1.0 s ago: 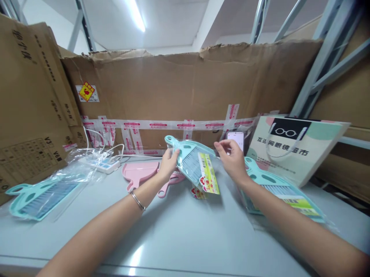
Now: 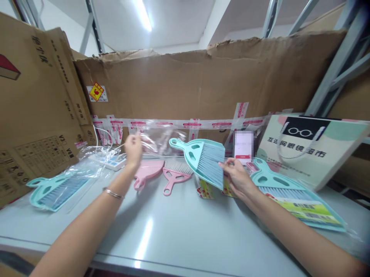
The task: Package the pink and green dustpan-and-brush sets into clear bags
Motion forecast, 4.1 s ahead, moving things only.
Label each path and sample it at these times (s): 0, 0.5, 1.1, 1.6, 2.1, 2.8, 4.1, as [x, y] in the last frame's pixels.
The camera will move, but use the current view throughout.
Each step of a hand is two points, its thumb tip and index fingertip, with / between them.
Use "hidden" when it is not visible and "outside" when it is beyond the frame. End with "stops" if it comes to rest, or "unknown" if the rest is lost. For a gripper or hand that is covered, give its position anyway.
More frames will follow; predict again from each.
green dustpan: [205, 160] [189, 167] [171, 171] [145, 164] stops
green hand brush: [201, 159] [185, 163] [172, 168] [174, 167] [180, 169] stops
clear plastic bag: [155, 140] [95, 164] stops
green dustpan: [289, 196] [289, 196] [289, 196] [289, 196] [278, 196] [252, 167] [198, 160]
green hand brush: [283, 190] [283, 190] [283, 190] [283, 190] [274, 189] [249, 161] [193, 157]
clear plastic bag: [298, 205] [298, 205] [298, 205] [298, 205] [284, 205] [256, 177] [122, 142]
yellow-green label card: [302, 210] [302, 210] [302, 210] [302, 210] [284, 207] [255, 176] [207, 161]
left hand: [137, 134]/[138, 143] [116, 152]/[103, 143] [166, 178]/[162, 163] [139, 171]/[147, 170] [140, 166]/[152, 162] [172, 159]/[176, 152] [144, 148]/[137, 137]
right hand: [217, 163]/[228, 164] [206, 164]/[215, 165] [183, 175]/[174, 161] [181, 174]/[176, 177] [279, 175]/[282, 175] [265, 148]/[262, 143] [206, 163]/[217, 160]

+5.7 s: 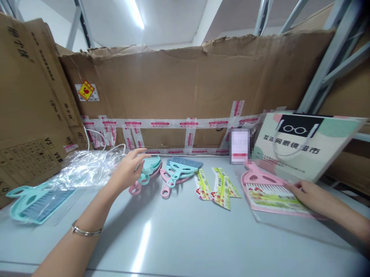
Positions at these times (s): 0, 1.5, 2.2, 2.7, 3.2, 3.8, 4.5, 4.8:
pink dustpan: [272, 193] [186, 165] [191, 183] [205, 161] [181, 164] [185, 186] [176, 178] [157, 178]
pink brush with white bristles: [268, 188] [182, 161] [186, 180] [201, 158] [180, 162] [184, 183] [192, 180] [214, 183]
clear plastic bag: [277, 203] [188, 168] [161, 176] [109, 153] stops
yellow-green label card: [276, 201] [196, 173] [211, 176] [224, 161] [220, 155] [214, 165] stops
left hand: [143, 161]/[152, 158] [162, 158]/[159, 169] [156, 157]/[152, 162] [155, 154]/[149, 143] [168, 160]/[165, 151] [177, 179]/[177, 164] [168, 174]/[165, 161] [147, 156]/[153, 140]
right hand: [286, 185]/[296, 192] [193, 166]/[195, 161] [203, 170]/[200, 167] [216, 160]/[212, 156] [218, 153]/[228, 150] [181, 182]/[177, 166] [191, 174]/[188, 160] [205, 160]/[211, 140]

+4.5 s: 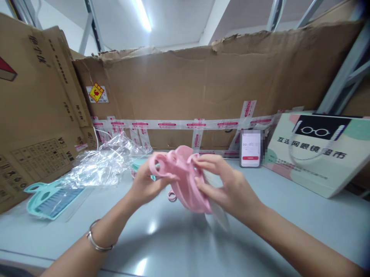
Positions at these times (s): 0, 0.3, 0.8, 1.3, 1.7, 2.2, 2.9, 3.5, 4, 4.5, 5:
pink dustpan: [186, 183] [171, 185] [168, 196] [169, 195] [174, 192] [196, 224] [197, 220] [201, 228] [201, 228] [200, 228] [195, 222]
pink brush with white bristles: [202, 185] [226, 188] [233, 188] [244, 203] [258, 200] [281, 212] [198, 205] [198, 212] [198, 212] [198, 212] [194, 208]
left hand: [176, 176]/[172, 162] [155, 157]/[160, 141] [163, 161]/[171, 152] [163, 160]/[167, 153] [167, 164]/[170, 163] [190, 182]/[181, 196] [183, 178]/[187, 182] [190, 187]/[193, 197] [190, 189]/[191, 199] [189, 187]/[187, 200] [189, 183]/[178, 193]
right hand: [199, 177]/[197, 162] [215, 163]/[220, 141] [223, 168]/[214, 156] [229, 178]/[220, 166] [237, 174]/[226, 168] [280, 198]/[257, 205] [202, 184]/[206, 184] [197, 184]/[202, 178] [197, 182]/[193, 187] [197, 181]/[193, 188] [233, 180]/[226, 175]

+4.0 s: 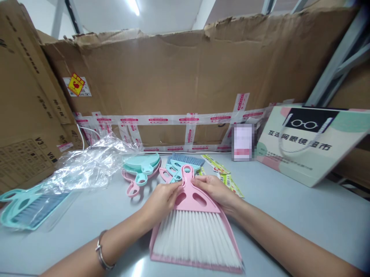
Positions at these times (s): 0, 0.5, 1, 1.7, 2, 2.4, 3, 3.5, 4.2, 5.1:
pink dustpan: [194, 229] [193, 229] [188, 223] [187, 191] [179, 182] [182, 182] [178, 176] [182, 179] [190, 177] [187, 195]
pink brush with white bristles: [191, 212] [190, 212] [186, 209] [183, 182] [175, 175] [178, 173] [173, 167] [178, 170] [185, 169] [180, 187]
clear plastic bag: [105, 154] [105, 154] [105, 154] [105, 154] [105, 154] [105, 154] [105, 154] [105, 154] [114, 153] [137, 155]
yellow-green label card: [216, 165] [216, 165] [216, 166] [256, 144] [199, 171] [196, 176] [186, 172] [191, 176] [201, 174] [198, 186]
left hand: [182, 189]/[184, 199] [181, 187]/[180, 199] [181, 182]/[171, 194] [169, 168]/[176, 169] [162, 163]/[169, 163] [168, 168]/[172, 166] [175, 177]/[169, 161] [180, 182]/[172, 161] [124, 142]/[129, 140] [134, 168]/[142, 168]
right hand: [189, 182]/[186, 186] [189, 180]/[186, 187] [225, 175]/[219, 170] [267, 141]/[270, 142] [193, 194]/[178, 185] [180, 208]/[169, 183] [215, 173]/[221, 171] [195, 177]/[192, 172] [201, 173]/[201, 171] [199, 182]/[195, 179]

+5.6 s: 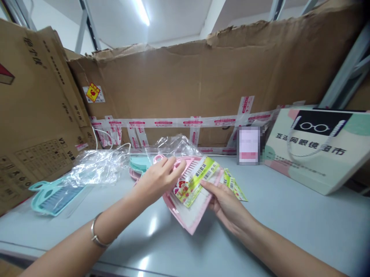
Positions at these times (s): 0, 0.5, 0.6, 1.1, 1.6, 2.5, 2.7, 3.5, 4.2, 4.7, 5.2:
pink dustpan: [193, 191] [195, 182] [198, 177] [196, 175] [187, 176] [184, 171] [185, 169] [188, 168] [189, 165] [190, 160] [185, 157]
pink brush with white bristles: [187, 179] [192, 171] [193, 168] [192, 166] [184, 168] [182, 166] [183, 164] [187, 162] [187, 160] [188, 154] [183, 150]
clear plastic bag: [175, 152] [184, 159] [190, 158] [187, 160] [182, 164] [184, 172] [184, 174] [187, 178] [188, 176] [190, 170] [184, 159]
yellow-green label card: [195, 182] [204, 175] [209, 173] [204, 172] [189, 181] [187, 173] [187, 172] [188, 172] [189, 167] [191, 162] [185, 163]
left hand: [171, 171]/[184, 165] [184, 179]/[186, 184] [190, 185]/[193, 188] [192, 180]/[189, 171] [180, 184]/[178, 171] [175, 187]/[177, 175] [176, 183]/[175, 175] [178, 181]/[174, 174] [178, 179]/[175, 173] [176, 188]/[175, 173] [170, 175]/[168, 183]
right hand: [199, 180]/[196, 177] [203, 178]/[203, 171] [204, 176]/[205, 169] [205, 175]/[206, 167] [204, 171]/[203, 169] [206, 181]/[203, 171] [205, 178]/[202, 170] [202, 178]/[204, 176] [203, 178]/[203, 174] [206, 171]/[205, 166] [209, 167]/[211, 172]

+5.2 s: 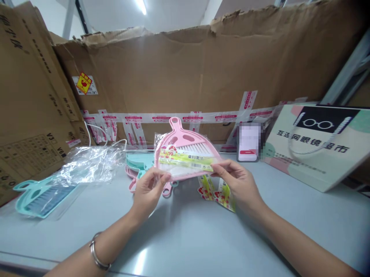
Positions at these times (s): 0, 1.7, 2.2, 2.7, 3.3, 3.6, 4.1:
green dustpan: [141, 158] [141, 158] [141, 158] [137, 150] [131, 137] [201, 228] [189, 206]
pink dustpan: [186, 155] hidden hidden [296, 202] stops
pink brush with white bristles: [184, 147] hidden hidden [291, 194] stops
clear plastic bag: [185, 157] hidden hidden [306, 222] stops
yellow-green label card: [186, 161] hidden hidden [299, 211] stops
left hand: [169, 174]/[167, 182] [184, 186]/[191, 199] [176, 183]/[182, 188] unknown

